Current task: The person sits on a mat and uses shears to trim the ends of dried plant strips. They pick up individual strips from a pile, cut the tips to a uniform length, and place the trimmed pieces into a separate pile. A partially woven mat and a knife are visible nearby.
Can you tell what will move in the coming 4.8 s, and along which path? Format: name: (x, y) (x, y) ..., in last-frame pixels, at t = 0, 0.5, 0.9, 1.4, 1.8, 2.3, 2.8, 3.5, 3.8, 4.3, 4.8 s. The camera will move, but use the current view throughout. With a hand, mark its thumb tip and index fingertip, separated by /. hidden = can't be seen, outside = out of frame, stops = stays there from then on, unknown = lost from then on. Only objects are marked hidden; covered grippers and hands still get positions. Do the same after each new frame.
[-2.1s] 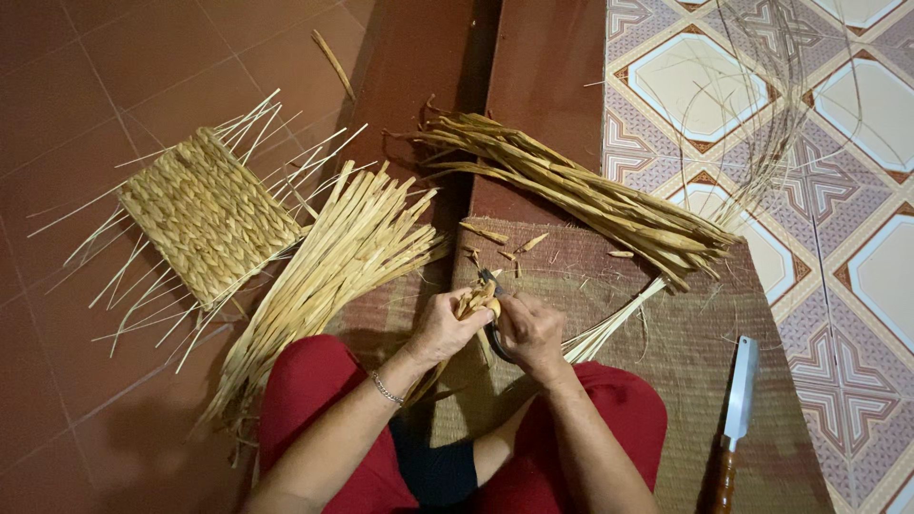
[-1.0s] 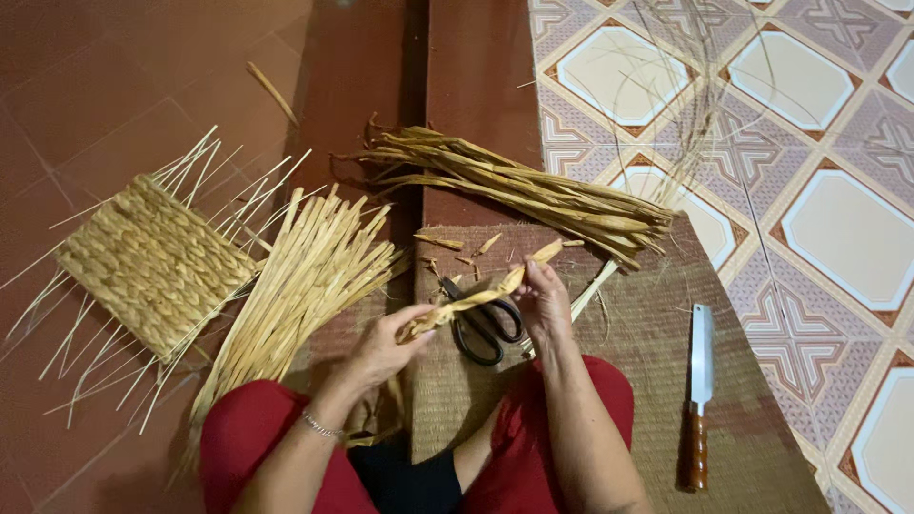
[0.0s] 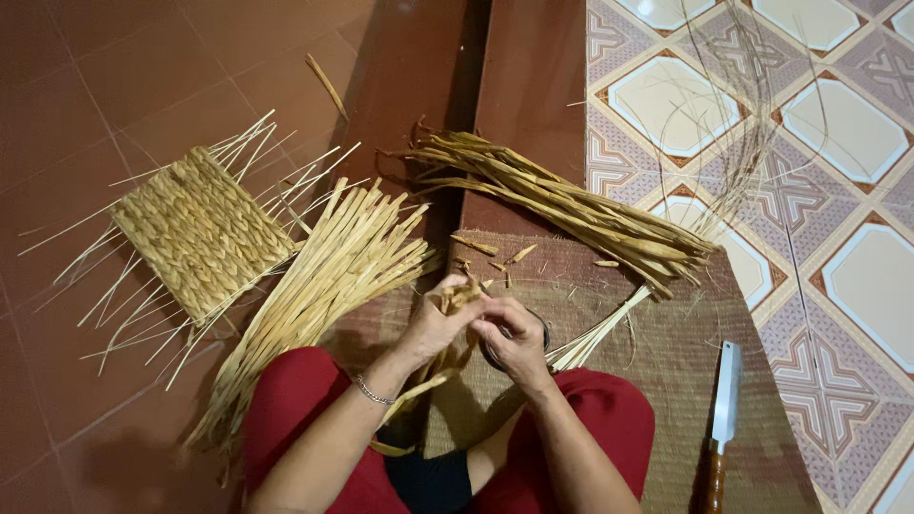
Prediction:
black shears: (520, 331) (520, 331) (520, 331) (520, 331) (520, 331) (520, 331) (520, 331) (495, 327) (497, 330) (505, 334) (514, 342)
handful of dried plant strips: (436, 350) (445, 267) (347, 185) outside (519, 134) (543, 180) (566, 186) hidden hidden hidden hidden
pile of pale dried strips: (326, 290) (326, 290) (326, 290) (326, 290) (326, 290) (326, 290) (326, 290) (326, 290) (329, 274) (336, 306) (347, 340)
left hand: (484, 301)/(481, 301) (450, 189)/(455, 203) (251, 24)/(275, 55) outside (640, 174)/(635, 175) (673, 277)/(679, 217) (662, 290)/(695, 224) (335, 293)/(280, 254) (349, 323)/(303, 265) (341, 349)/(326, 293) (361, 326)/(347, 324)
right hand: (477, 325)/(480, 310) (419, 336)/(428, 309) (429, 342)/(426, 324) (461, 345)/(464, 327) (494, 310)/(497, 299) (499, 319)/(504, 306) (491, 330)/(498, 316) (509, 351)/(521, 344) (515, 359)/(527, 344) (524, 368)/(535, 335) (536, 364)/(539, 337)

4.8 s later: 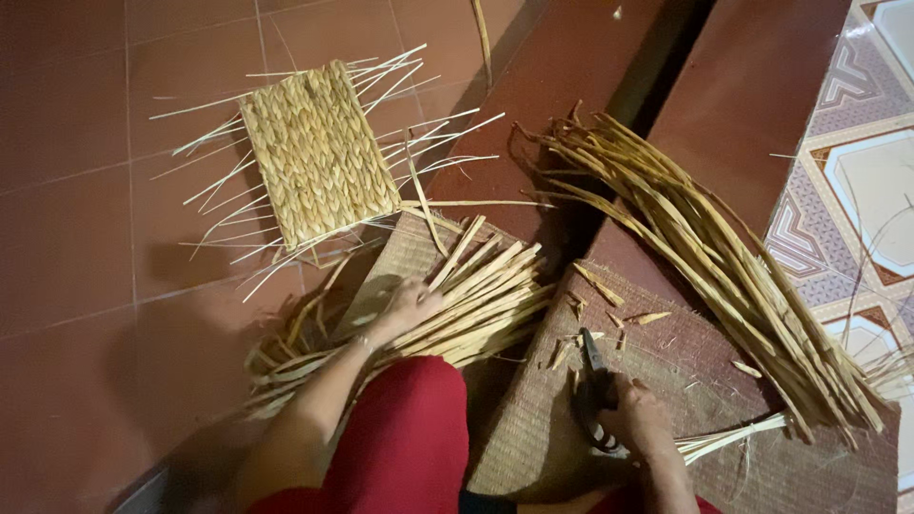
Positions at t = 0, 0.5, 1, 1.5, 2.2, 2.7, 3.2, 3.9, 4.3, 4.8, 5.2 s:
black shears: (598, 388) (619, 373) (737, 369) (750, 397) (742, 395) (739, 400) (654, 388) (634, 398) (614, 387) (617, 389) (626, 380)
pile of pale dried strips: (428, 317) (467, 301) stops
dried plant strip: hidden hidden (622, 312) (636, 340) (599, 366) (627, 343) (542, 361) (528, 366) (527, 365) (528, 367) (509, 353)
left hand: (439, 299)/(426, 290) (455, 251)/(454, 246) (567, 337)/(571, 334) (619, 355)/(614, 353) (620, 351)/(634, 360) (617, 352)/(614, 353) (591, 299)/(592, 304) (584, 293)/(584, 302) (582, 293)/(581, 300) (586, 308)/(581, 314) (572, 299)/(566, 308)
right hand: (606, 412)/(618, 385) (600, 382)/(627, 348) (673, 333)/(702, 307) (663, 352)/(699, 318) (653, 361)/(686, 319) (651, 350)/(694, 325) (607, 353)/(636, 314) (578, 361)/(614, 326) (572, 353)/(595, 332) (583, 351)/(597, 332) (596, 340)/(594, 338)

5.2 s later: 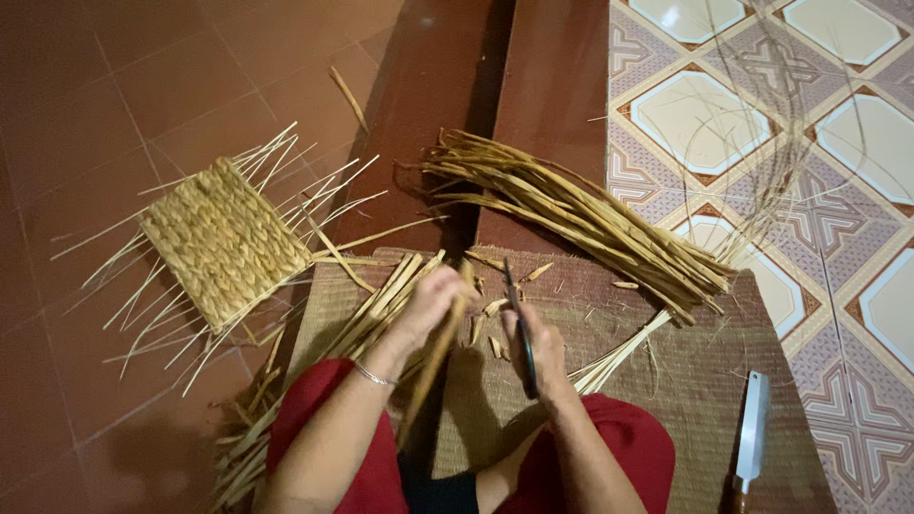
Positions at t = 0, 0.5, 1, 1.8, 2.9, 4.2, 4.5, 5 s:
black shears: (520, 331) (530, 331) (529, 329) (562, 304) (510, 336) stops
dried plant strip: (437, 353) (388, 269) (415, 286) (471, 321) (455, 278) (451, 276) (451, 275) (460, 276)
dried plant strip: hidden hidden hidden (490, 332) (468, 321) (469, 315) stops
left hand: (472, 288)/(470, 297) (390, 271)/(393, 266) (390, 295)/(382, 277) (493, 333)/(484, 340) (479, 278)/(472, 281) (473, 275)/(469, 282) (477, 275)/(469, 281) (484, 281)/(477, 287)
right hand: (506, 315)/(508, 315) (524, 341)/(535, 313) (525, 341)/(538, 308) (533, 297)/(550, 277) (492, 321)/(502, 286) (497, 320)/(490, 306) (493, 319)/(492, 315) (496, 316)/(496, 315)

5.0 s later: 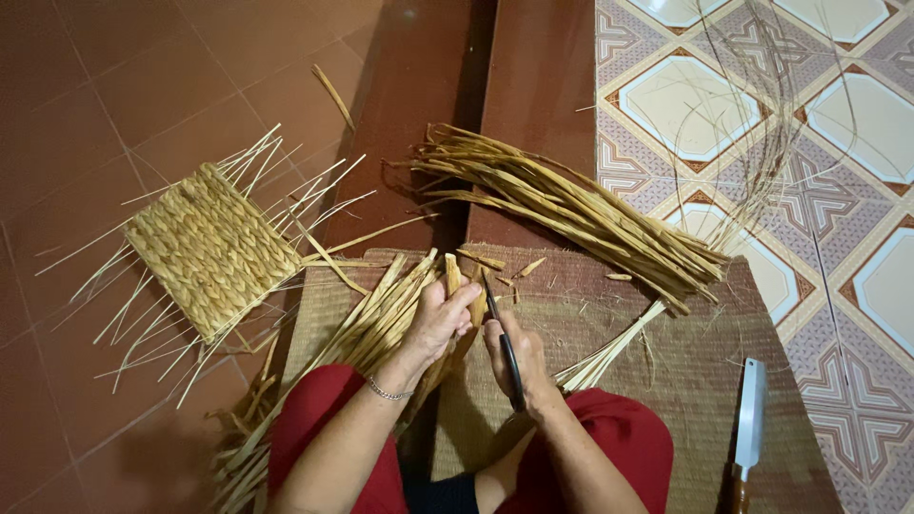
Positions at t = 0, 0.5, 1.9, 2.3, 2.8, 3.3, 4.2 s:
dried plant strip: (453, 283) (444, 283) (458, 287) (456, 287) (436, 281) (415, 289) (459, 313)
dried plant strip: (470, 320) (464, 321) (472, 325) (470, 325) (433, 326) (435, 316) (508, 295)
left hand: (477, 287)/(470, 293) (467, 282)/(458, 293) (482, 295)/(470, 301) (481, 298)/(469, 303) (451, 298)/(437, 304) (442, 279)/(446, 274) (479, 316)/(487, 324)
right hand: (491, 322)/(491, 320) (491, 324)/(483, 320) (496, 318)/(492, 332) (497, 317)/(487, 321) (491, 325)/(476, 339) (512, 329)/(522, 300) (539, 289)/(533, 291)

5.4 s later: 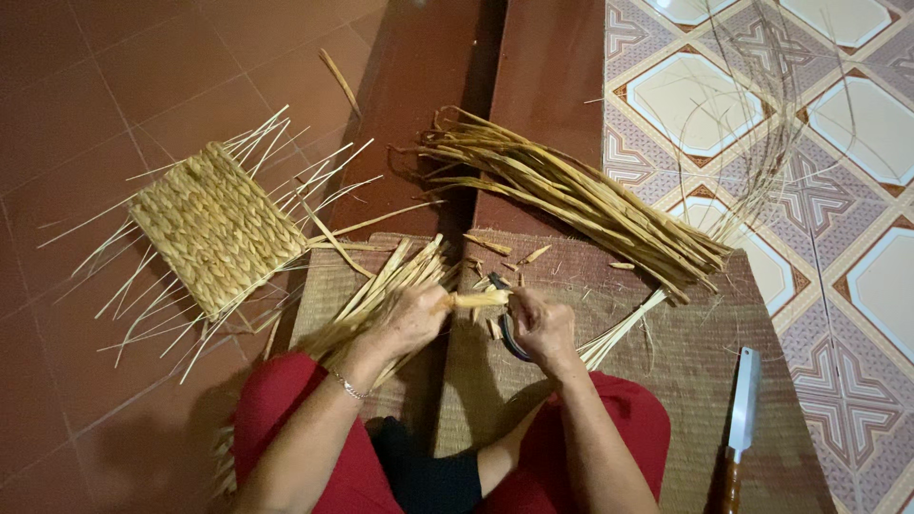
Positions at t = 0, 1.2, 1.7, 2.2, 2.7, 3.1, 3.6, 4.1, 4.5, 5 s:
dried plant strip: hidden (458, 310) (472, 313) (482, 316) (472, 297) (464, 295) (453, 292) (441, 289) (453, 303) (469, 312)
dried plant strip: (478, 300) (495, 308) (501, 306) (504, 307) (504, 293) (478, 292) (483, 297) (479, 290) (496, 303) (501, 306)
left hand: (443, 304)/(438, 310) (481, 323)/(487, 285) (499, 324)/(501, 292) (505, 315)/(511, 292) (490, 304)/(497, 276) (458, 303)/(467, 297) (456, 288)/(457, 285) (470, 294)/(461, 281) (481, 315)/(480, 317) (500, 320)/(503, 293)
right hand: (517, 293)/(510, 293) (513, 294)/(513, 295) (513, 301)/(513, 289) (506, 298)/(511, 292) (530, 294)/(525, 291) (530, 301)/(534, 265) (510, 309)/(505, 309) (500, 303)/(499, 298) (512, 295)/(511, 295) (513, 301)/(512, 295)

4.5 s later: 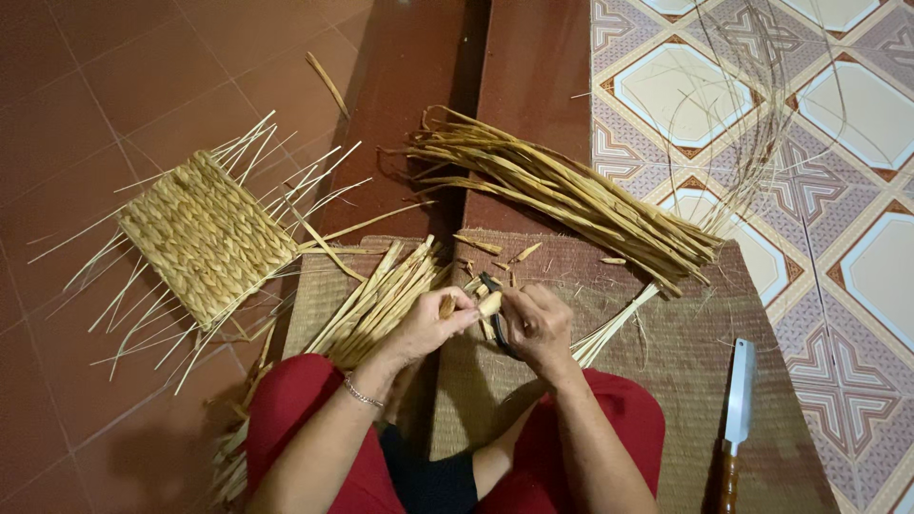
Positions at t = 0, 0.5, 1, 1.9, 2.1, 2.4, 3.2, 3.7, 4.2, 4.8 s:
dried plant strip: (446, 306) (461, 314) (465, 312) (437, 300) (443, 300) (452, 299) (450, 304) (464, 316) (468, 313) (386, 287)
dried plant strip: (488, 304) (493, 307) (489, 311) (471, 294) (473, 292) (486, 304) (489, 309) (494, 310) (491, 307) (465, 287)
left hand: (474, 316)/(473, 318) (493, 322)/(495, 294) (488, 313)/(492, 304) (455, 295)/(462, 282) (447, 282)/(455, 270) (474, 312)/(468, 320) (480, 317)/(475, 298) (499, 318)/(500, 301) (483, 308)/(479, 310) (411, 288)/(417, 281)
right hand: (505, 296)/(504, 295) (505, 302)/(504, 296) (502, 302)/(502, 303) (509, 300)/(496, 277) (497, 308)/(493, 307) (508, 295)/(505, 298) (501, 304)/(499, 302) (506, 307)/(501, 304) (501, 311)/(498, 303) (551, 304)/(557, 291)

